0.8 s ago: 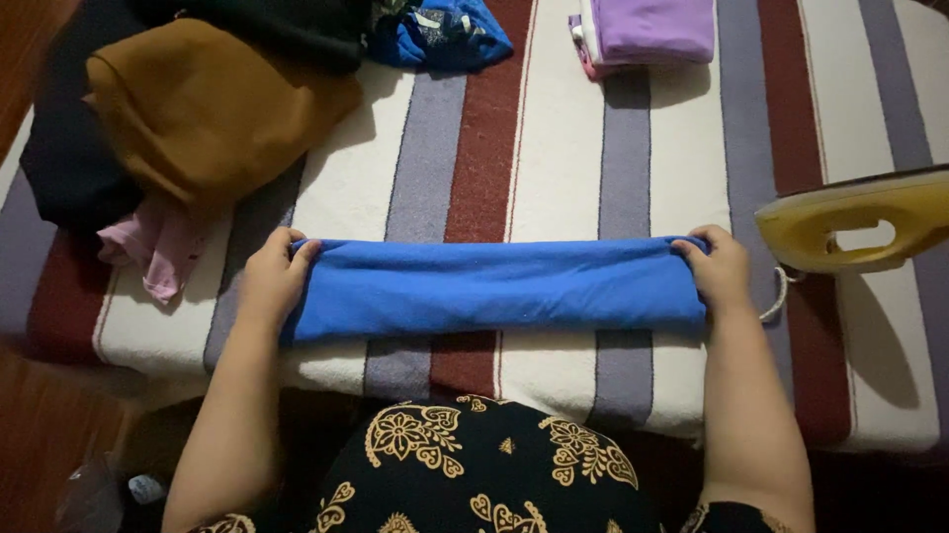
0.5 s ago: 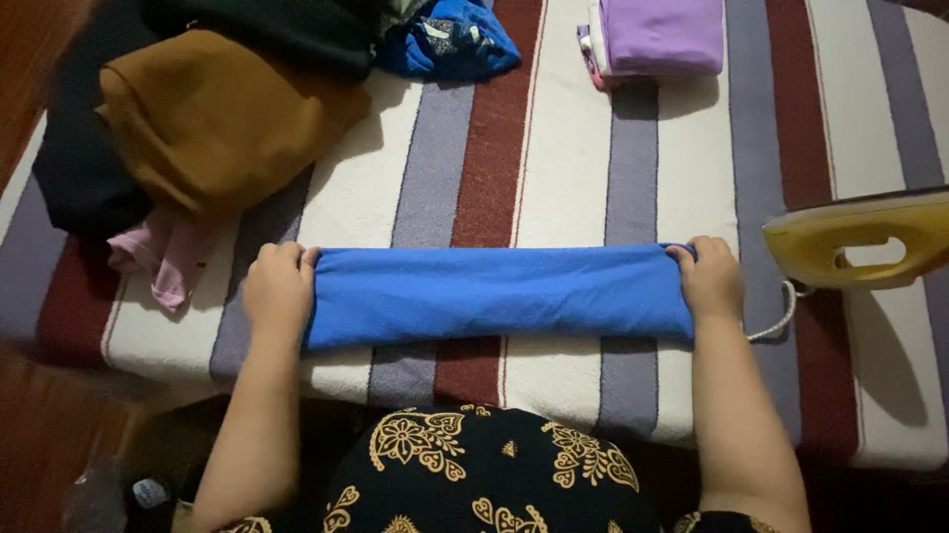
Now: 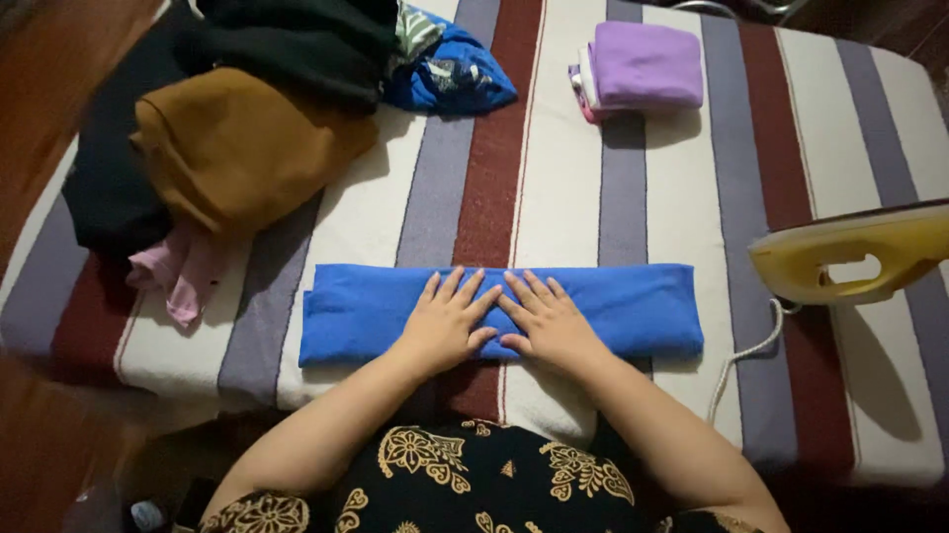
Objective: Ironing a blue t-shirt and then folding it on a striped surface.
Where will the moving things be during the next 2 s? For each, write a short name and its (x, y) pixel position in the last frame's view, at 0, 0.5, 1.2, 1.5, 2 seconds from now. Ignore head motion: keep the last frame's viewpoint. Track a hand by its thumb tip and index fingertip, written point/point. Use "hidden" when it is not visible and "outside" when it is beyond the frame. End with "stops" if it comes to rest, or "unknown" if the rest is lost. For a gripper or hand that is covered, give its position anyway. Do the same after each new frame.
folded blue t-shirt: (500, 312) (507, 305) (534, 235) (532, 223) (538, 225)
left hand: (489, 320)/(491, 275) (367, 288)/(329, 258) (348, 197)/(324, 181) (374, 174)/(344, 149) (399, 182)/(387, 157)
right hand: (507, 336)/(499, 287) (665, 285)/(706, 273) (720, 232)/(745, 226) (687, 227)/(720, 217) (627, 230)/(638, 208)

